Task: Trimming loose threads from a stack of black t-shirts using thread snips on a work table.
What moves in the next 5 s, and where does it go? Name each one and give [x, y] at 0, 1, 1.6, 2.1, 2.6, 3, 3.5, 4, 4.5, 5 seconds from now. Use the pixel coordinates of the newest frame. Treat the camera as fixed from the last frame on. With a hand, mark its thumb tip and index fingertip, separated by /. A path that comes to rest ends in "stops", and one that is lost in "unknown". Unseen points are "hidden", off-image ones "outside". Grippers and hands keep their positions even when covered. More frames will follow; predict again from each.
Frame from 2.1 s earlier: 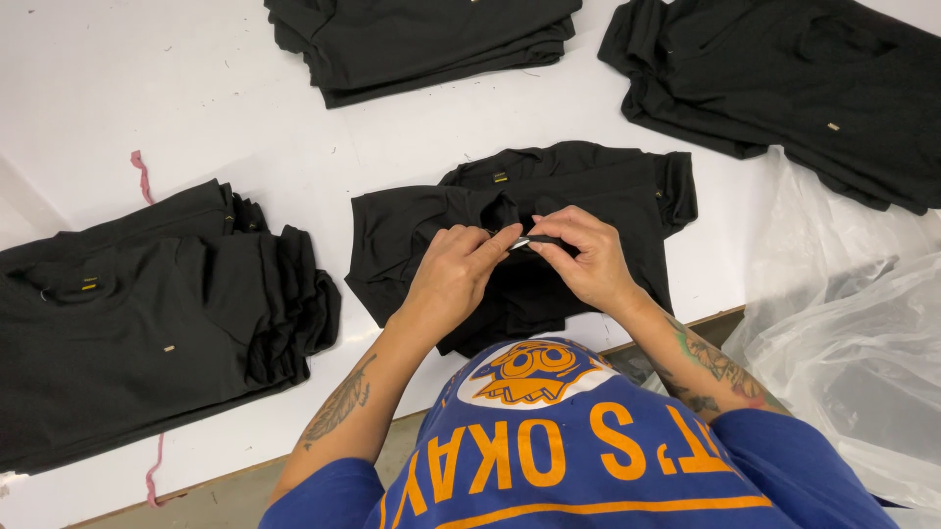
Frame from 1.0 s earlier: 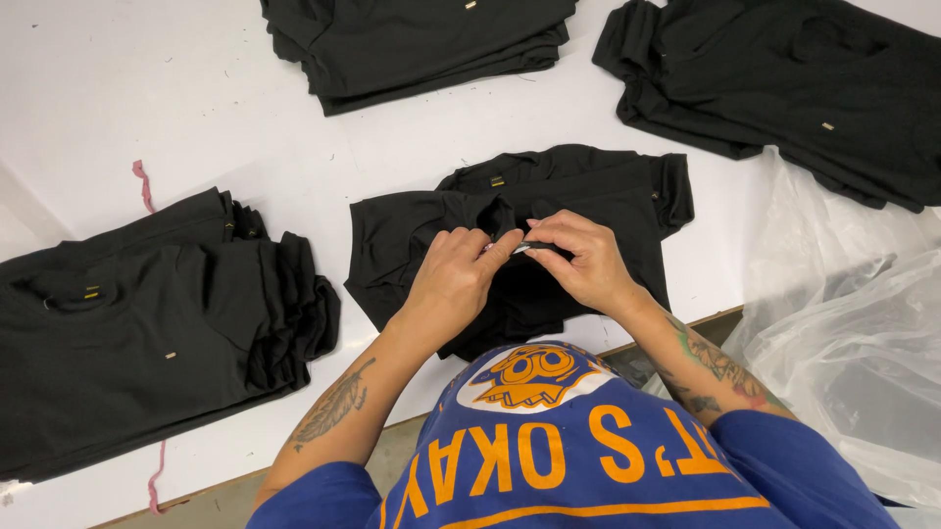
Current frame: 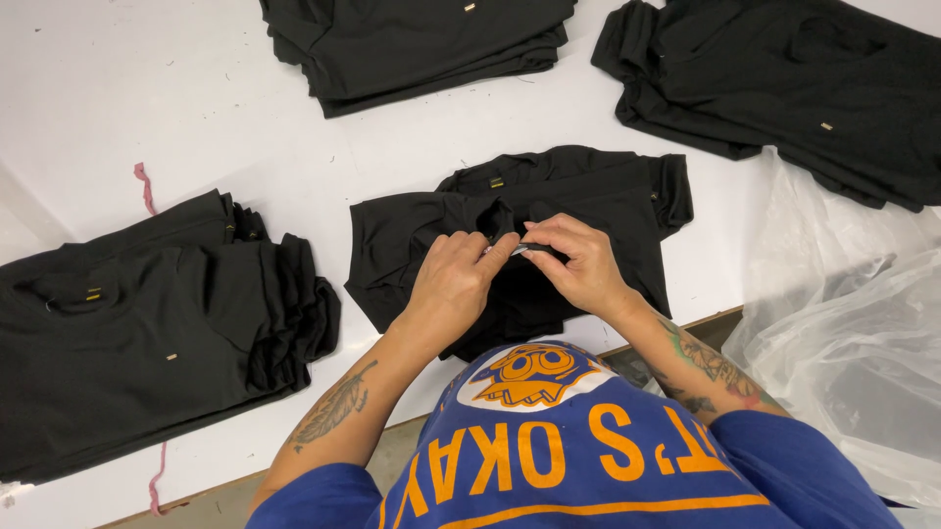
thread snips: [516, 250] [518, 252] [518, 255] [509, 248] [520, 250] [478, 256] [493, 259] [502, 266] [485, 263] [486, 262]
left hand: [496, 258]/[515, 240] [495, 257]/[516, 239] [495, 257]/[515, 240] [495, 252]/[513, 223] [498, 255]/[524, 230] [501, 252]/[493, 233] [516, 247]/[514, 241] [514, 248]/[513, 243] [502, 248]/[507, 244] [502, 248]/[505, 244]
right hand: [526, 249]/[519, 240] [522, 253]/[517, 245] [521, 255]/[515, 247] [523, 248]/[519, 240] [521, 253]/[519, 243] [522, 254]/[523, 228] [537, 246]/[535, 224] [534, 249]/[536, 207] [539, 242]/[547, 194] [535, 242]/[545, 190]

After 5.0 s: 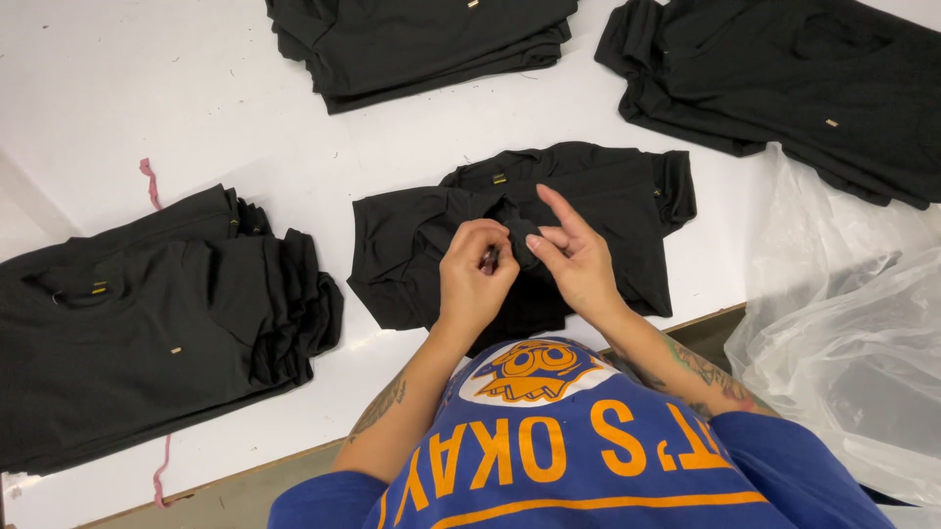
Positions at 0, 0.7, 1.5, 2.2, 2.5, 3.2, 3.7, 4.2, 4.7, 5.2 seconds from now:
thread snips: [488, 260] [496, 262] [489, 238] [494, 241] [499, 242] [513, 236] [520, 237] [524, 240] [513, 226] [516, 275]
left hand: [504, 246]/[507, 243] [515, 247]/[517, 235] [524, 234]/[525, 218] [533, 238]/[537, 208] [525, 237]/[528, 223] [500, 243]/[516, 216] [505, 244]/[524, 222] [506, 246]/[527, 224] [507, 236]/[517, 201] [532, 249]/[539, 251]
right hand: [537, 240]/[547, 188] [541, 237]/[568, 178] [552, 217]/[553, 178] [554, 225]/[538, 229] [541, 235]/[540, 211] [538, 232]/[528, 223] [537, 238]/[529, 227] [533, 241]/[524, 229] [539, 236]/[534, 226] [539, 235]/[540, 218]

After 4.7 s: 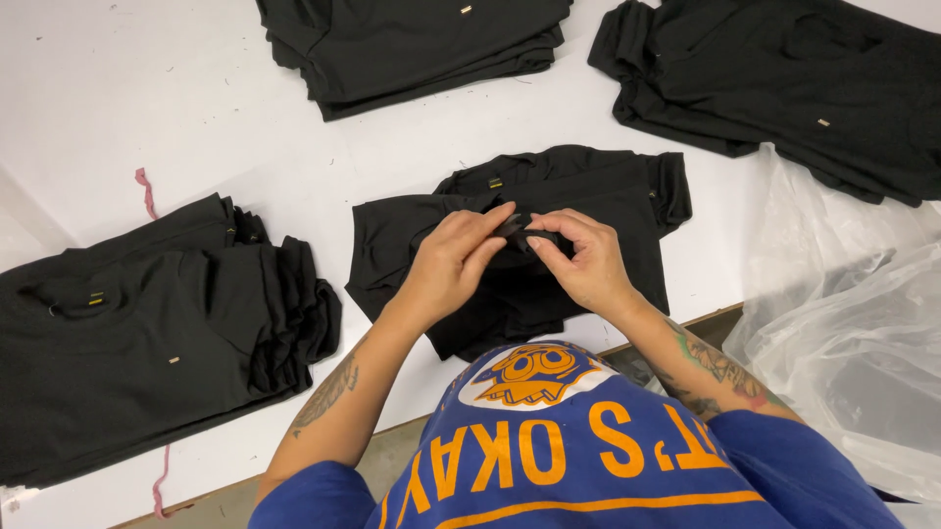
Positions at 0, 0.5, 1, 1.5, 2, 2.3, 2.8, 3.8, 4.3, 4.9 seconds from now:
thread snips: [507, 228] [511, 277] [481, 256] [494, 260] [484, 259] [490, 262] [476, 256] [486, 256] [507, 250] [511, 247]
left hand: [501, 239]/[511, 203] [526, 251]/[534, 252] [507, 238]/[509, 229] [504, 244]/[509, 237] [506, 243]/[508, 236] [501, 243]/[506, 237] [501, 245]/[500, 212] [513, 251]/[515, 237] [496, 259]/[508, 230] [497, 257]/[510, 234]
right hand: [533, 238]/[528, 227] [533, 236]/[535, 220] [536, 233]/[540, 209] [525, 243]/[528, 216] [525, 243]/[532, 210] [522, 245]/[518, 223] [530, 239]/[517, 219] [526, 246]/[518, 242] stops

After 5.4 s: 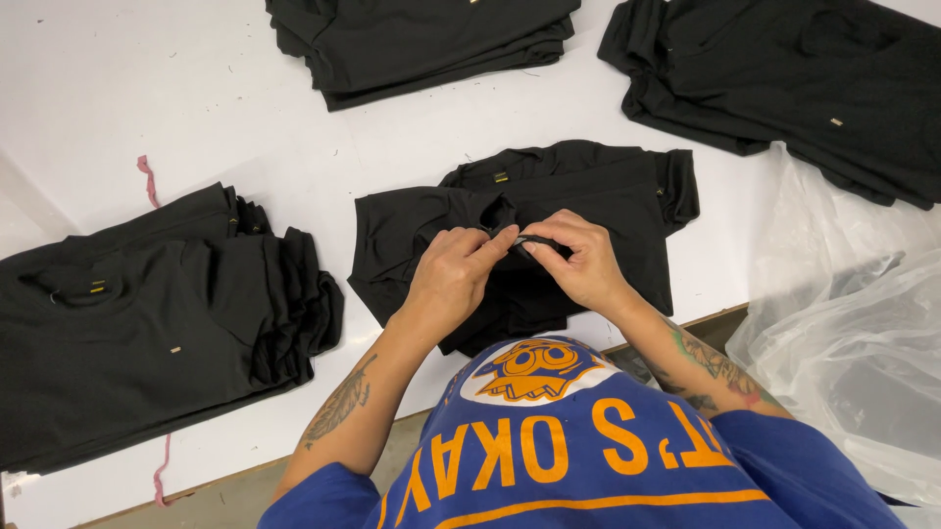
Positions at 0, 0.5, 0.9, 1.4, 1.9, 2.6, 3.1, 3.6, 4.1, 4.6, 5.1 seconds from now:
thread snips: [516, 241] [518, 244] [489, 234] [520, 282] [499, 265] [505, 263] [492, 261] [517, 248] [513, 238] [486, 240] [484, 212]
left hand: [498, 252]/[515, 232] [503, 254]/[519, 231] [508, 246]/[501, 208] [520, 246]/[528, 239] [524, 247]/[527, 238] [520, 249]/[526, 246] [514, 247]/[508, 235] [521, 259]/[516, 237] [510, 249]/[514, 232] [519, 238]/[522, 207] [521, 212]/[522, 206]
right hand: [528, 241]/[520, 233] [527, 242]/[519, 235] [534, 232]/[529, 225] [535, 235]/[536, 236] [538, 229]/[540, 234] [532, 236]/[530, 233] [530, 231]/[533, 232] [533, 236]/[533, 234] [529, 237]/[533, 238] [533, 257]/[535, 207] [557, 212]/[547, 222]

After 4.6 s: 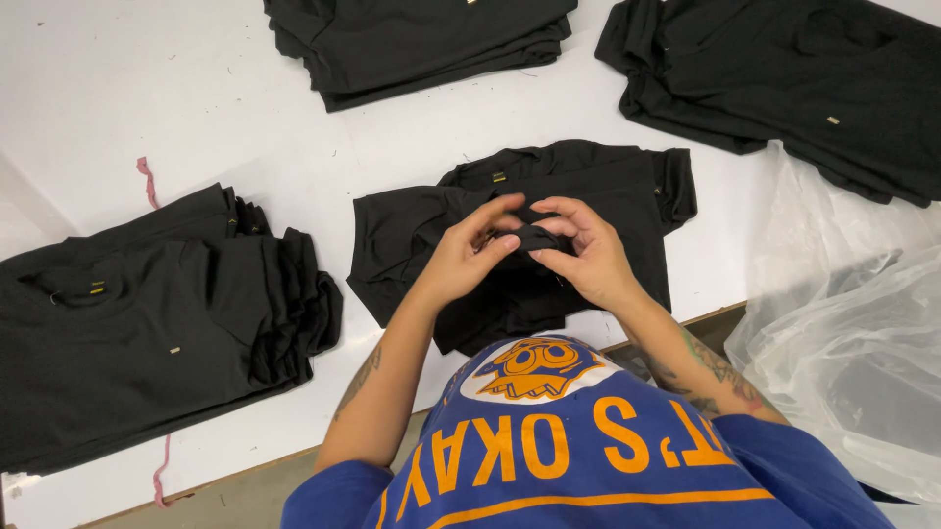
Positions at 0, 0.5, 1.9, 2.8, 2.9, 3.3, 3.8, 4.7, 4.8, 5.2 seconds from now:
thread snips: [485, 238] [483, 210] [491, 247] [491, 261] [492, 265] [494, 268] [488, 259] [305, 268] [284, 269] outside
black t-shirt: [513, 264] [519, 253] [520, 263] [520, 260] [519, 260] [524, 261] [522, 260] [525, 244] [536, 253] outside
left hand: [518, 236]/[520, 206] [519, 210]/[521, 205] [522, 237]/[522, 230] [511, 245]/[512, 233] [508, 246]/[510, 235] [502, 250]/[510, 245] [500, 243]/[507, 239] [384, 280]/[376, 275] [347, 258]/[335, 249] outside
right hand: [532, 255]/[534, 206] [556, 210]/[545, 220] [541, 219]/[535, 228] [532, 226]/[529, 232] [527, 227]/[527, 234] [529, 224]/[524, 230] [530, 224]/[525, 228] [649, 263]/[647, 270] [732, 229]/[712, 229] unknown

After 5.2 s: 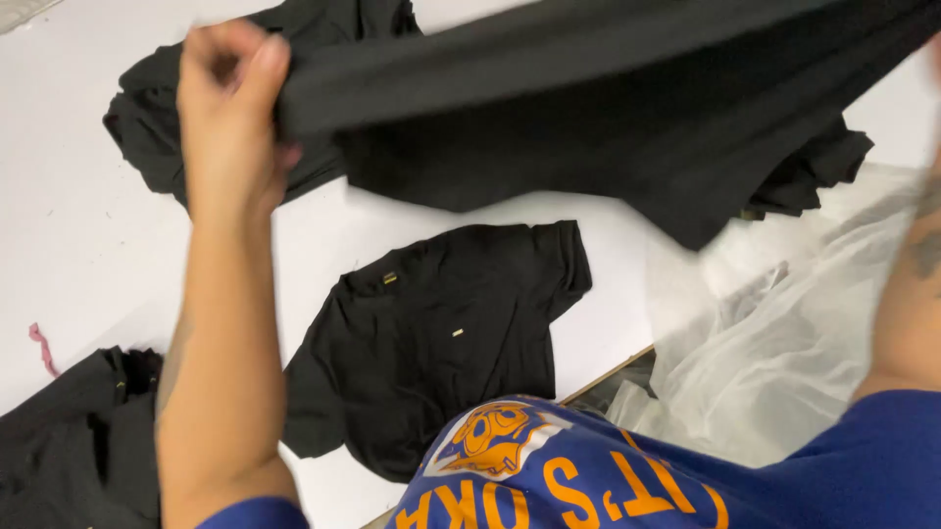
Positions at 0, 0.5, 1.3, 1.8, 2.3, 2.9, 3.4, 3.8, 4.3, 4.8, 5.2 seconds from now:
thread snips: [223, 66] [262, 198] [290, 294] [323, 354] [338, 379] [321, 399] [330, 386] [333, 390] [335, 391] stops
black t-shirt: [603, 103] [631, 112] stops
black t-shirt: [438, 338] [438, 338] [388, 364] [361, 414] [332, 445] [319, 457] [312, 459] stops
left hand: [282, 55]/[257, 61] [441, 142]/[439, 134] [314, 290]/[314, 283] [352, 345]/[340, 317] [362, 362]/[357, 360] [348, 383]/[346, 375] [332, 399]/[321, 360] [322, 402]/[329, 377] [319, 402]/[330, 377] stops

